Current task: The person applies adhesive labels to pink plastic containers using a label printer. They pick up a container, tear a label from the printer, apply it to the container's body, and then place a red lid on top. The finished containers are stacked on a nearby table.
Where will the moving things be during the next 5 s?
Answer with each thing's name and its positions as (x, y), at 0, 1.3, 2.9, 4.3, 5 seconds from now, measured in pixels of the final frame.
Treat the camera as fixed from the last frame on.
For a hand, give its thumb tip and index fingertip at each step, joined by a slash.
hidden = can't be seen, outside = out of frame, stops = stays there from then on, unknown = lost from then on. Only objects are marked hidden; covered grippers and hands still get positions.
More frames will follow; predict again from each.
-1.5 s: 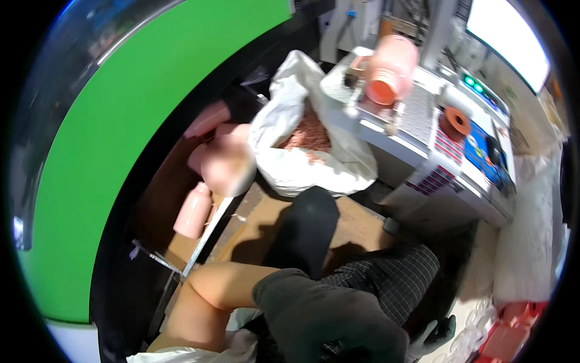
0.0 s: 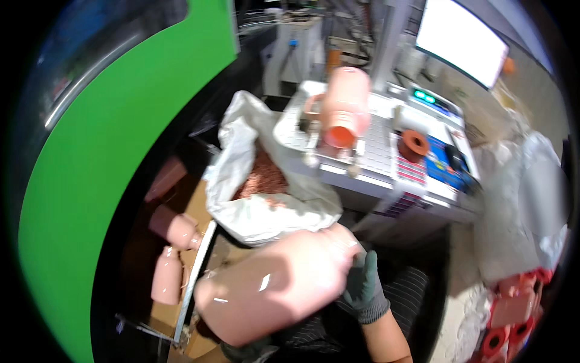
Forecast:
pink plastic jug with handle: (276, 286) (329, 319) (281, 231) (345, 319) (359, 321)
left hand: (265, 298)/(251, 273) (315, 355)/(316, 347) (274, 275)/(278, 267) (342, 326)/(337, 286) (354, 340)/(362, 322)
right hand: (361, 249)/(339, 232) (319, 334)/(329, 314) (268, 255)/(280, 223) (384, 344)/(401, 329) (392, 314)/(395, 307)

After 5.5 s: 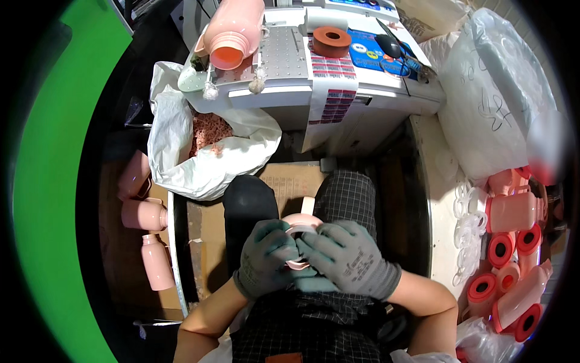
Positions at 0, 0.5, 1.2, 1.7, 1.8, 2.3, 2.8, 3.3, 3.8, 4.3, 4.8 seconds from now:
pink plastic jug with handle: (302, 234) (303, 232) (331, 247) (421, 207) (404, 207) (399, 214) (390, 219) (383, 220) (391, 128) (237, 27) (248, 24)
pink plastic jug with handle: (234, 29) (234, 29) (234, 29) (234, 29) (234, 29) (234, 29) (234, 29) (234, 29) (232, 29) (271, 260) (254, 270)
small red barcode label: hidden hidden hidden hidden hidden hidden (360, 192) (366, 200) (371, 84) hidden hidden
left hand: (301, 265)/(295, 252) (298, 253)/(295, 237) (325, 248)/(320, 224) (318, 147)/(304, 129) (311, 134)/(297, 120) (316, 151)/(311, 143) (345, 192)/(347, 186) (348, 194)/(335, 196) (229, 83)/(226, 78) (277, 259)/(268, 245) (280, 276)/(272, 230)
right hand: (303, 277)/(305, 249) (306, 273)/(307, 257) (341, 274)/(363, 259) (431, 267)/(443, 244) (412, 265)/(444, 241) (390, 273)/(432, 243) (371, 277)/(418, 259) (367, 280)/(406, 263) (389, 205)/(438, 172) (241, 67)/(216, 42) (237, 62)/(218, 45)

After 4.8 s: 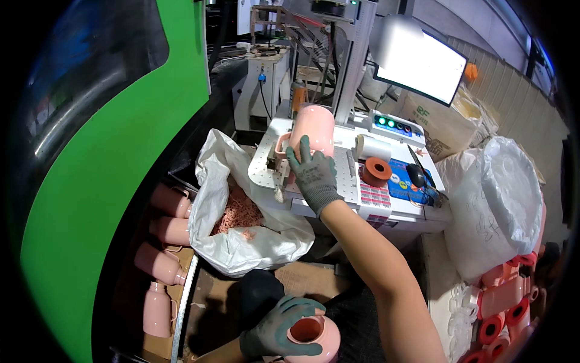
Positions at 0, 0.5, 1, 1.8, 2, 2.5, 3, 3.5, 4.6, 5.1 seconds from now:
pink plastic jug with handle: (314, 339) (370, 336) (345, 345) (339, 318) (346, 313) (392, 319) (401, 323) (440, 331) (536, 271) hidden
red round lid: hidden hidden hidden (427, 340) (413, 330) (438, 313) (434, 316) (443, 322) (526, 293) hidden
left hand: (319, 347)/(321, 314) (311, 343)/(319, 310) (296, 314)/(323, 284) (277, 289)/(271, 266) (276, 309)/(268, 288) (293, 315)/(297, 307) (297, 317)/(302, 314) (332, 328)/(328, 311) (349, 329)/(358, 314) (243, 294)/(234, 287)
right hand: (301, 171)/(290, 149) (272, 185)/(282, 155) outside (415, 339)/(413, 332) (386, 338)/(399, 328) (396, 340)/(414, 316) (419, 329)/(408, 318) (432, 325)/(414, 321) (537, 283)/(536, 283) (484, 297)/(488, 295)

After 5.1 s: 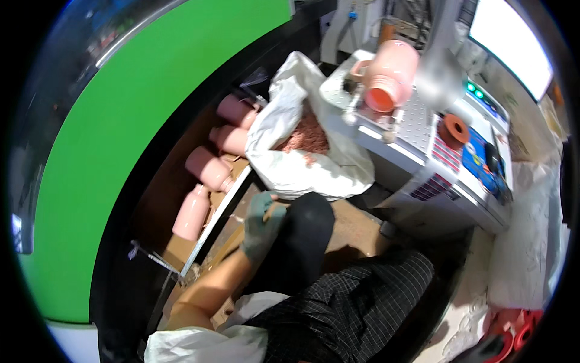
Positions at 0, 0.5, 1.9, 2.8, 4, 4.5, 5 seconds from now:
pink plastic jug with handle: (192, 213) (187, 215) (384, 284) (350, 297) (380, 294) (362, 278) (369, 275)
white plastic ring: hidden hidden hidden hidden (424, 346) (349, 283) hidden
left hand: (281, 213)/(274, 204) (211, 205)/(186, 201) (315, 282)/(314, 239) (350, 318)/(368, 282) (345, 305)/(366, 259) (339, 299)/(348, 286) (347, 284)/(353, 272)
right hand: (489, 335)/(493, 334) (419, 290)/(432, 281) (358, 302)/(409, 276) (362, 325)/(368, 318) (428, 352)/(427, 351) (342, 309)/(356, 293) (341, 302)/(350, 293)

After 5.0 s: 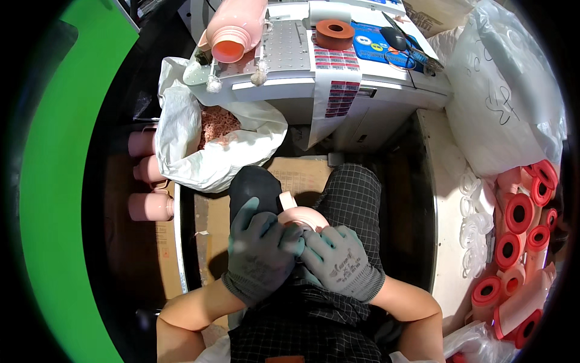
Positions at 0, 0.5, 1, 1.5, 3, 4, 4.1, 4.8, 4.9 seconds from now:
pink plastic jug with handle: (237, 25) (237, 25) (237, 25) (237, 25) (237, 25) (253, 44) (248, 60) (275, 253) (277, 254)
pink plastic jug with handle: (302, 225) (312, 230) (384, 233) (402, 214) (393, 214) (374, 75) (357, 64) (251, 18) (245, 20)
small red barcode label: hidden hidden hidden hidden (380, 188) (337, 24) (313, 16) hidden hidden
left hand: (296, 243)/(291, 229) (303, 233)/(301, 225) (336, 173)/(329, 147) (335, 97)/(313, 69) (368, 181)/(374, 182) (243, 105)/(243, 97) (258, 128)/(259, 119) (290, 261)/(277, 235) (294, 263)/(282, 226)
right hand: (304, 262)/(306, 250) (304, 265)/(322, 255) (425, 265)/(420, 251) (391, 273)/(435, 241) (369, 272)/(418, 252) (373, 148)/(418, 98) (365, 131)/(401, 76) (238, 51)/(223, 33) (232, 52)/(218, 34)

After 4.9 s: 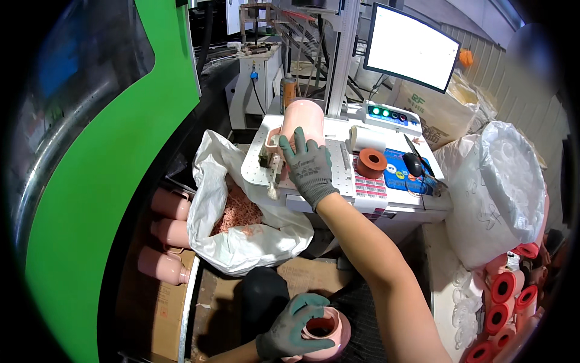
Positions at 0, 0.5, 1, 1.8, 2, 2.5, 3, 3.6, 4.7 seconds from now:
pink plastic jug with handle: (326, 334) (379, 329) (361, 343) (391, 355) (381, 352) (371, 328) (376, 314) (382, 319) (398, 318)
red round lid: hidden hidden hidden hidden hidden hidden (408, 302) (413, 316) (423, 318)
small red barcode label: hidden hidden hidden hidden hidden hidden (359, 312) (370, 321) (391, 332)
left hand: (331, 342)/(328, 315) (328, 340)/(338, 311) (325, 317)/(337, 288) (357, 333)/(377, 308) (346, 331)/(367, 302) (323, 298)/(327, 277) (286, 297)/(296, 298) (296, 298)/(303, 306) (295, 301)/(306, 307)
right hand: (293, 161)/(286, 140) (271, 160)/(279, 138) unknown

